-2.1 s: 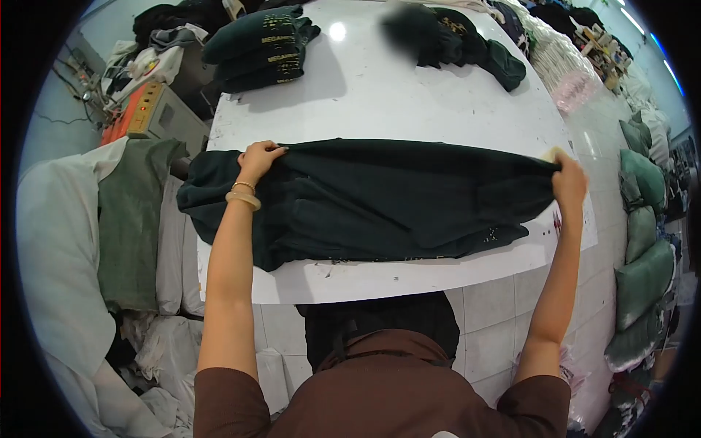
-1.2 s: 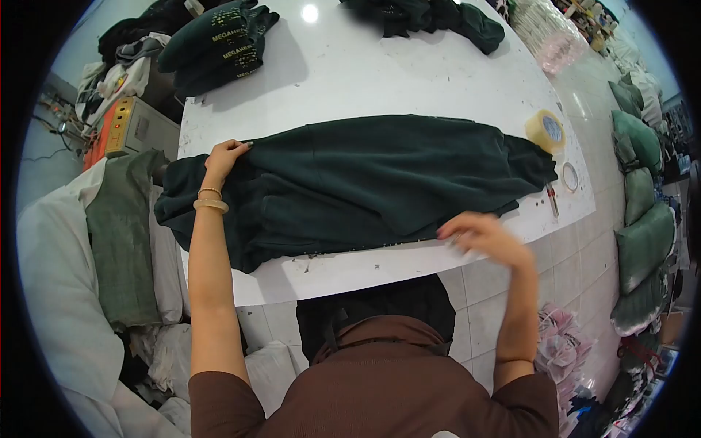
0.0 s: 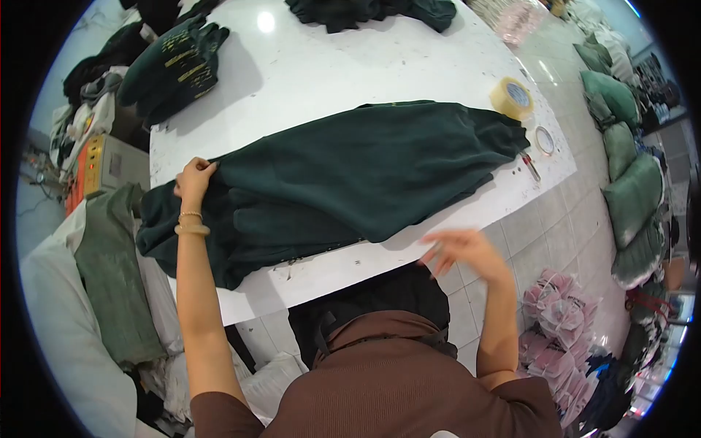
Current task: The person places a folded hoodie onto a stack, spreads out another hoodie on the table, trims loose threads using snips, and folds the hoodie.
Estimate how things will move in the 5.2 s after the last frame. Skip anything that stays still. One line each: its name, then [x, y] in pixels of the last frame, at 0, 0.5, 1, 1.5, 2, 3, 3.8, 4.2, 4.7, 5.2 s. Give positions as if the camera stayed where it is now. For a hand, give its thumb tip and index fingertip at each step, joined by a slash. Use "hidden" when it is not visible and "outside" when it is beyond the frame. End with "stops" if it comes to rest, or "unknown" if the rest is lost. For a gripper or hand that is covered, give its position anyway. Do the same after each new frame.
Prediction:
dark green zip hoodie: [334, 186] [340, 173] [388, 171] [404, 174] [326, 177] [288, 196] [305, 184] [305, 183] [359, 178] [359, 178]
left hand: [214, 165]/[208, 163] [413, 229]/[418, 190] [450, 54]/[459, 73] [495, 80]/[501, 100] [231, 91]/[237, 81] [323, 137]/[323, 118] [363, 196]/[356, 162] [372, 221]/[379, 189] [361, 226]/[373, 195] [180, 256]/[169, 256]
right hand: [449, 239]/[432, 235] [523, 130]/[523, 135] [557, 132]/[559, 124] [554, 139]/[556, 130] [425, 193]/[410, 165] [397, 212]/[369, 190] [388, 193]/[385, 187] [408, 195]/[408, 198] [410, 179]/[402, 166] [365, 173]/[364, 143]

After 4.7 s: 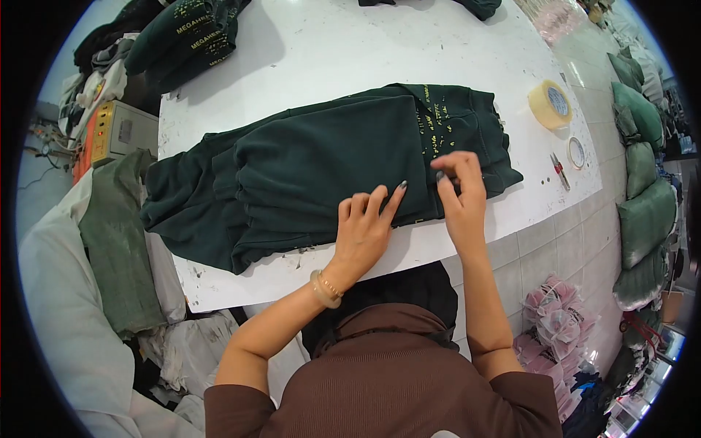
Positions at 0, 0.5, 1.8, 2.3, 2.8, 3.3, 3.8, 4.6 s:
dark green zip hoodie: [329, 166] [329, 166] [329, 166] [329, 166] [329, 166] [378, 162] [360, 162] [336, 189]
left hand: [382, 221]/[399, 192] [185, 236]/[173, 235] unknown
right hand: [442, 181]/[436, 165] [393, 165]/[394, 132] unknown

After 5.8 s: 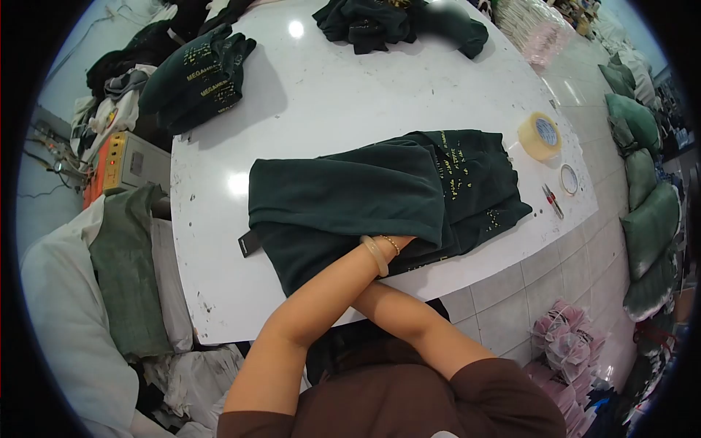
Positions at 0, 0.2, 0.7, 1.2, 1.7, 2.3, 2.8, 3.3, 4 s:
dark green zip hoodie: [378, 199] [379, 204] [363, 214] [355, 217] [347, 223] [354, 228] [356, 220] [354, 224] [381, 215]
left hand: [430, 194]/[421, 177] [432, 192]/[424, 177] [288, 283]/[298, 253] [284, 285]/[257, 271] [298, 309]/[287, 292] [286, 256]/[301, 241] [264, 158]/[254, 157] [284, 305]/[296, 285] [414, 206]/[414, 175]
right hand: [301, 267]/[295, 248] [346, 323]/[331, 305] [392, 200]/[392, 171] [248, 236]/[255, 232] [308, 271]/[295, 238] [424, 216]/[426, 220] [423, 165]/[430, 176] [414, 161]/[422, 170] [502, 171]/[516, 176]

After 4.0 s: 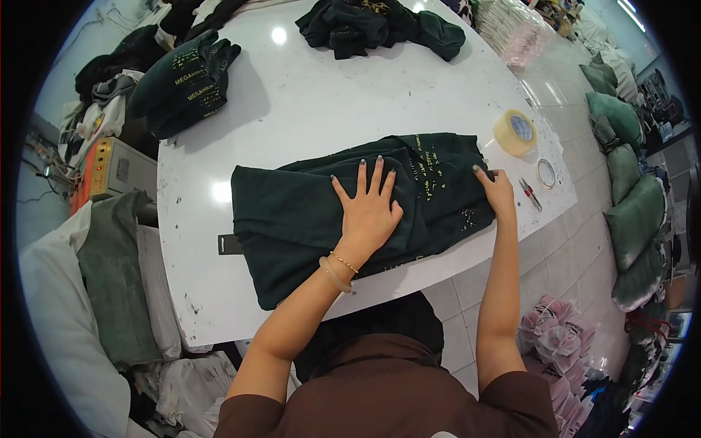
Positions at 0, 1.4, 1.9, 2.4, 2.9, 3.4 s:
dark green zip hoodie: [361, 214] [327, 196] [320, 197] [344, 208] [322, 175] [323, 206]
left hand: [393, 201]/[392, 172] [351, 216]/[326, 150] [343, 214]/[322, 152] [288, 191]/[262, 188] [257, 178]/[265, 183] [288, 236]/[278, 234]
right hand: [479, 166]/[493, 172] [322, 302]/[311, 297] [354, 198]/[355, 171] [387, 147]/[391, 160] [397, 144]/[387, 139] [386, 197]/[388, 200]

